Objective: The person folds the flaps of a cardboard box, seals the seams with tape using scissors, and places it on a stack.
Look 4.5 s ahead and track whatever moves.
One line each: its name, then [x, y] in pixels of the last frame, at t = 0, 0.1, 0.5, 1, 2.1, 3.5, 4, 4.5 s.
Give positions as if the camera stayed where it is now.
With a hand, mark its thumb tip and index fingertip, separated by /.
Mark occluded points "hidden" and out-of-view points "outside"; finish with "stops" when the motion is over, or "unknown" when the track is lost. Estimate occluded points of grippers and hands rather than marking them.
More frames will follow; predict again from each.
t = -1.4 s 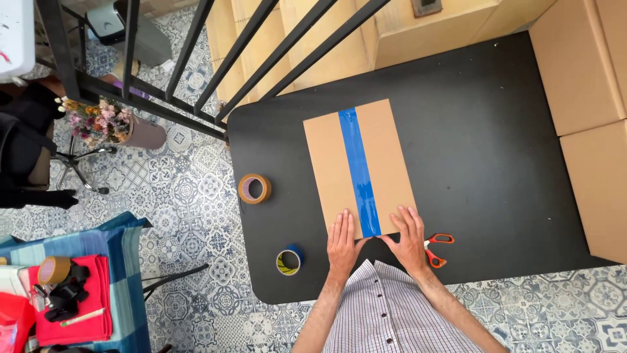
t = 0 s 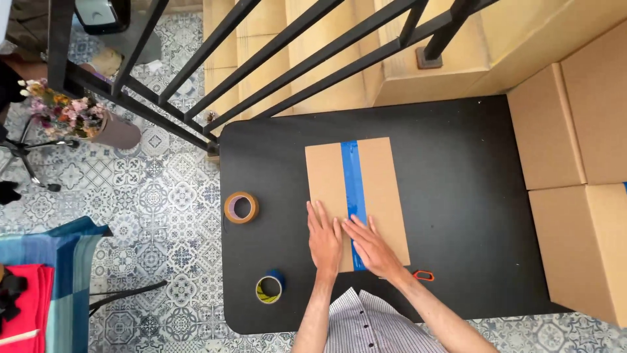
cardboard box sealed with blue tape: [356, 204] [356, 204] [356, 204] [360, 207] [403, 332] outside outside outside
left hand: [334, 219]/[318, 201] [334, 219]/[318, 201] [331, 221]/[317, 202] [310, 229]/[314, 213] [342, 336]/[351, 320] outside outside outside
right hand: [354, 241]/[340, 224] [351, 223]/[337, 207] [345, 149]/[332, 135] [410, 207]/[393, 200] outside outside outside outside

